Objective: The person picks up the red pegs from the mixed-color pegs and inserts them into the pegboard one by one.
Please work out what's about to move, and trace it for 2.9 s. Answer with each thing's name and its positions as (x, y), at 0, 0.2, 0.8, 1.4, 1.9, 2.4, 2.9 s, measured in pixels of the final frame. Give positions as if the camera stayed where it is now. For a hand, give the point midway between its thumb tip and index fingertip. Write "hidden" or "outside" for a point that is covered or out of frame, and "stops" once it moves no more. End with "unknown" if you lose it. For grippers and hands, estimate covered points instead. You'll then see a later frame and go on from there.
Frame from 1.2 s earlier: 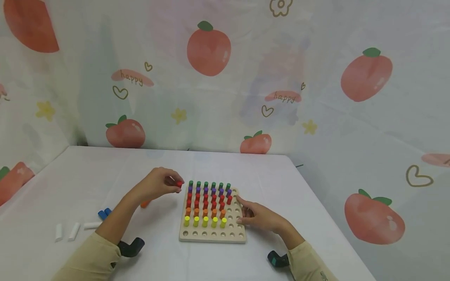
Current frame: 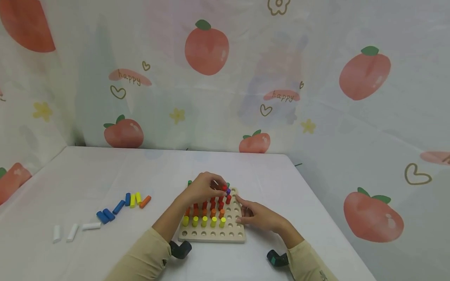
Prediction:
red cylindrical peg: (224, 188) (229, 190) (230, 200) (230, 203) (230, 204) (230, 204) hidden
left hand: (235, 190) (239, 191) (241, 201) (240, 204) stops

